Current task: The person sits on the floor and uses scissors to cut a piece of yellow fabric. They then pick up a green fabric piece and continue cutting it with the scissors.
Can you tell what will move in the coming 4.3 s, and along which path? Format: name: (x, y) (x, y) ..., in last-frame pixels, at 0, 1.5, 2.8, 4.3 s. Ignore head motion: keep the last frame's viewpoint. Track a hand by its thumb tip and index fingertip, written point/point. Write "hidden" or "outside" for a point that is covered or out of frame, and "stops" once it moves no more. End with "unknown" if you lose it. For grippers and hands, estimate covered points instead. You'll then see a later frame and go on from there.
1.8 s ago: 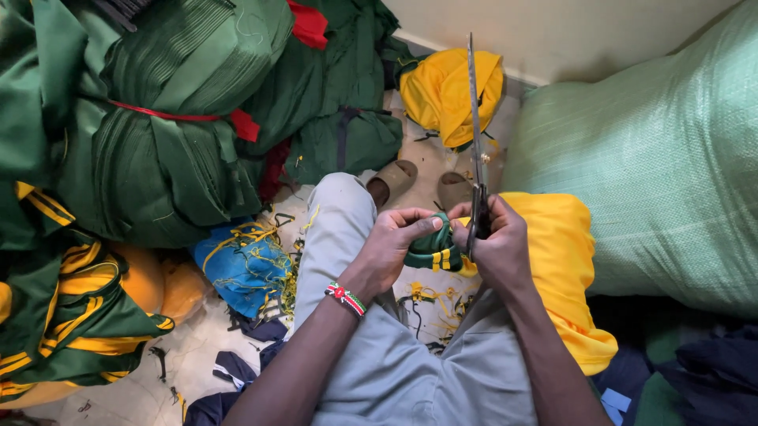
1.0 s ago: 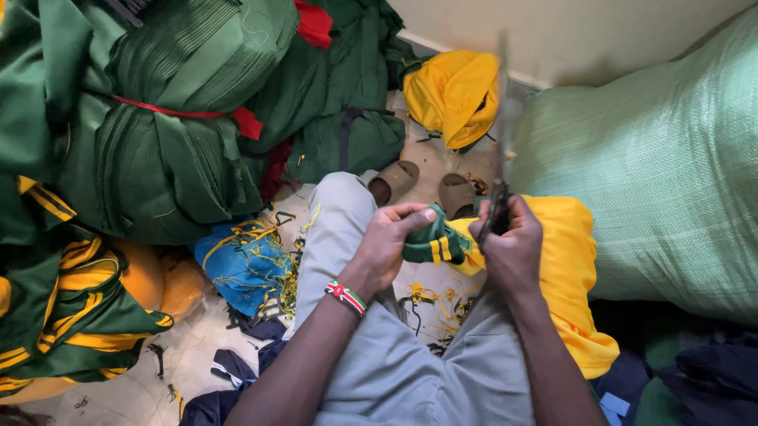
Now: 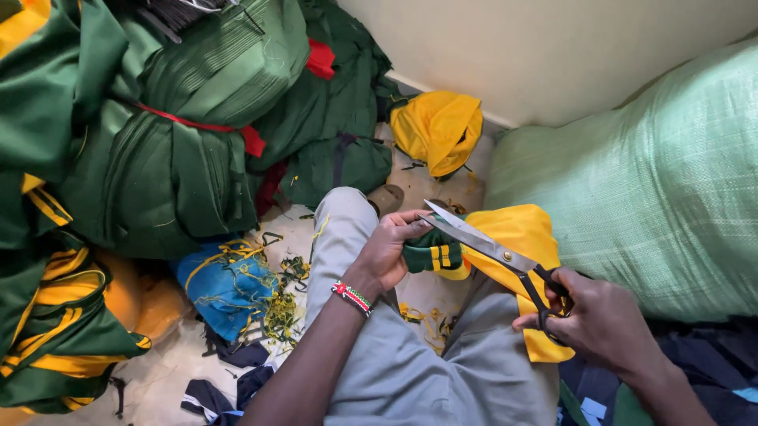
large black-handled scissors: (507, 257) (496, 173) (471, 233) (514, 230)
yellow and green shirt: (503, 243) (537, 257) (439, 228) (455, 231)
left hand: (428, 226)/(437, 215) (465, 211)/(483, 217) (363, 216)/(344, 209) (387, 201)/(394, 203)
right hand: (518, 334)/(560, 306) (449, 234)/(472, 225) (464, 302)/(469, 296) (501, 286)/(511, 277)

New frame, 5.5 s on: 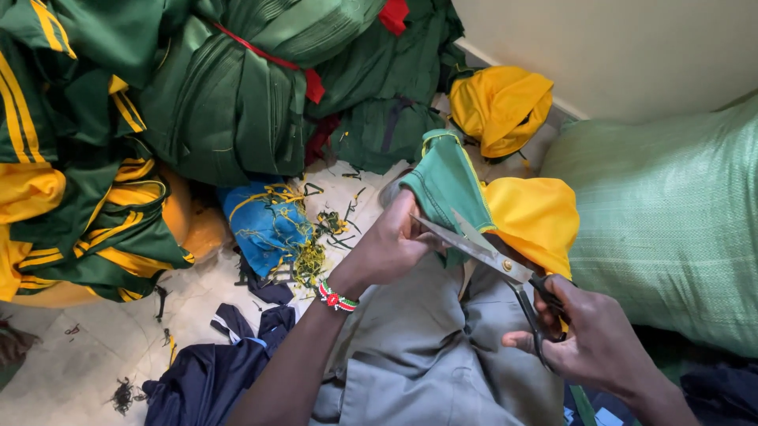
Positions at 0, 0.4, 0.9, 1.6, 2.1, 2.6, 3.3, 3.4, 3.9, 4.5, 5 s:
large black-handled scissors: (507, 266) (500, 265) (496, 269) (494, 274) (494, 272) (523, 283) (511, 259) (512, 259) (523, 256) (518, 266) (520, 257)
yellow and green shirt: (503, 213) (501, 210) (499, 209) (498, 207) (501, 212) (508, 193) (506, 182) (504, 181) (509, 180) (513, 184) (518, 182)
left hand: (435, 242)/(443, 208) (439, 245)/(437, 216) (439, 251)/(436, 214) (427, 248)/(426, 203) (438, 256)/(432, 217) (457, 229)/(462, 217) (477, 240)/(470, 194) (477, 243)/(467, 198) (484, 250)/(484, 210) (478, 237)/(469, 187) (488, 244)/(478, 195)
right hand: (506, 346)/(546, 322) (494, 354)/(540, 323) (493, 361)/(537, 336) (493, 375)/(539, 339) (485, 369)/(538, 340) (517, 359)/(561, 350) (508, 348)/(551, 317) (507, 342)/(555, 318) (516, 332)/(560, 318) (511, 343)/(560, 328) (514, 340)/(566, 325)

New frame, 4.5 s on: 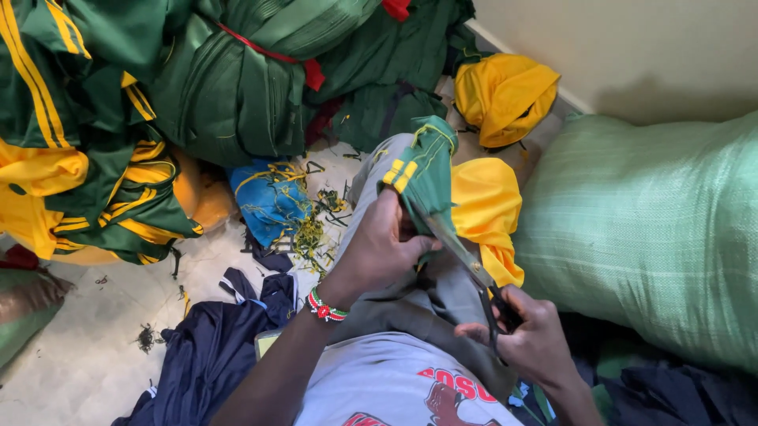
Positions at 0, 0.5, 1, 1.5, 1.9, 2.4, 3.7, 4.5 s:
yellow and green shirt: (468, 201) (471, 201) (472, 201) (471, 203) (481, 206) (482, 207) (484, 208) (490, 211)
left hand: (433, 246)/(430, 201) (440, 254)/(437, 208) (432, 240)/(440, 196) (428, 232)/(438, 206) (443, 245)/(445, 206) (441, 249)/(437, 200) (444, 254)/(447, 219) (443, 259)/(443, 213)
right hand: (459, 337)/(505, 327) (461, 334)/(508, 326) (448, 345)/(496, 323) (457, 344)/(506, 332) (462, 338)/(509, 332) (462, 340)/(507, 332) (476, 338)/(514, 337) (473, 338)/(513, 334)

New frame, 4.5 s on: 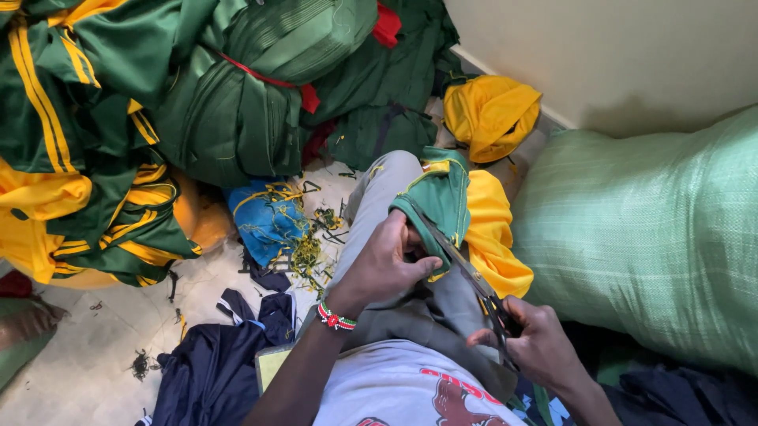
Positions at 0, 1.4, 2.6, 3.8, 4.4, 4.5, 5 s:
large black-handled scissors: (480, 284) (524, 271) (446, 193) (462, 222) (443, 209) (444, 209) (437, 208)
yellow and green shirt: (477, 220) (457, 223) (414, 256) (414, 246) (395, 239) stops
left hand: (434, 267)/(433, 223) (389, 182)/(386, 184) (386, 199)/(389, 197) (307, 213)/(301, 194) (323, 191)/(323, 183) (319, 194)/(321, 185) (302, 196)/(306, 189)
right hand: (467, 345)/(506, 340) (502, 301)/(512, 299) (437, 237)/(457, 242) (453, 269)/(489, 278) (436, 250)/(472, 257) (437, 250)/(471, 259) (437, 258)/(468, 258)

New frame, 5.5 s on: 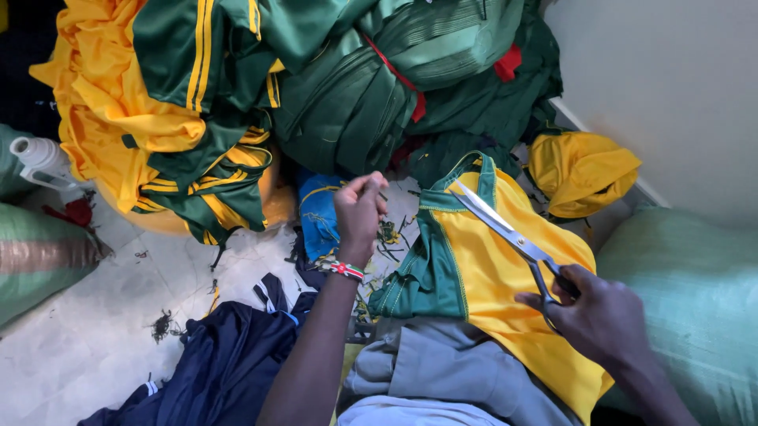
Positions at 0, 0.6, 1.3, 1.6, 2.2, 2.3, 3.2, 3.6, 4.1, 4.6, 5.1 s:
large black-handled scissors: (522, 243) (516, 196) (550, 274) (538, 271) (527, 265) (526, 264) (560, 290) (559, 286) (539, 283) (562, 277) (632, 358)
yellow and green shirt: (491, 266) (499, 278) (507, 283) (503, 286) (503, 284) (503, 285) (502, 280) (495, 275) (502, 287) (494, 268) (520, 293)
left hand: (377, 177)/(387, 191) (483, 256)/(481, 249) (468, 218)/(472, 217) (464, 217)/(467, 220) (459, 220)/(465, 221) (448, 213)/(452, 212) (482, 242)/(488, 222) (454, 225)/(455, 221) (402, 227)/(407, 204) (419, 240)/(427, 233) (426, 307)/(442, 310)
right hand: (520, 302)/(565, 301) (500, 231)/(502, 236) (557, 341)/(592, 342) (568, 339)/(593, 325) (553, 325)/(576, 312) (547, 325)/(574, 319) (549, 337)/(572, 357) (547, 334)/(569, 357) (535, 340)/(569, 350) (555, 332)/(563, 335) outside/(634, 415)

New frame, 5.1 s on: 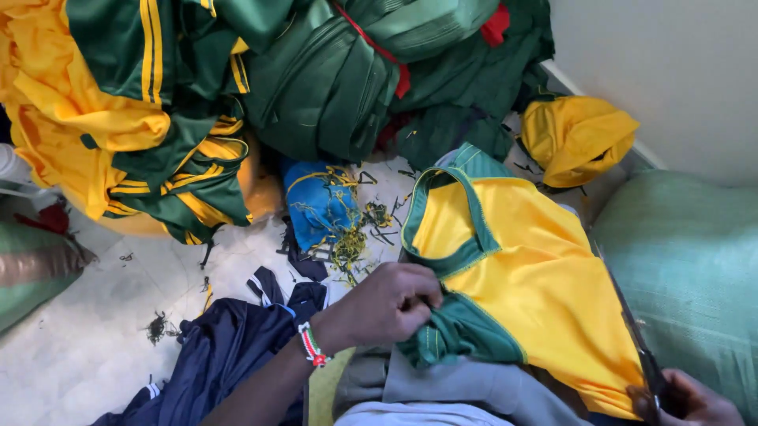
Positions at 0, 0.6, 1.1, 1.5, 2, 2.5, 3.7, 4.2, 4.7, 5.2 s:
large black-handled scissors: (635, 331) (530, 252) (524, 250) (446, 187) (486, 222) (470, 213) (512, 265) (498, 280) (491, 263) (590, 248)
yellow and green shirt: (515, 278) (498, 269) (496, 271) (487, 276) (492, 267) (494, 258) (491, 273) (493, 263) (499, 260) (505, 307)
left hand: (415, 304)/(432, 305) (421, 201)/(429, 200) (326, 191)/(330, 204) (402, 257)/(414, 227) (437, 247)/(423, 222) (430, 263)/(429, 226) (408, 248)/(414, 242) (400, 244)/(404, 236) (395, 245)/(400, 233) (538, 200)/(532, 157)
right hand: (636, 403)/(638, 389) (544, 319)/(586, 313) (545, 313)/(579, 304) (458, 252)/(478, 238) (461, 276)/(483, 276) (454, 270)/(471, 269) (536, 333)/(563, 317) (530, 332)/(566, 318) (522, 323)/(544, 310) (564, 300)/(587, 317)

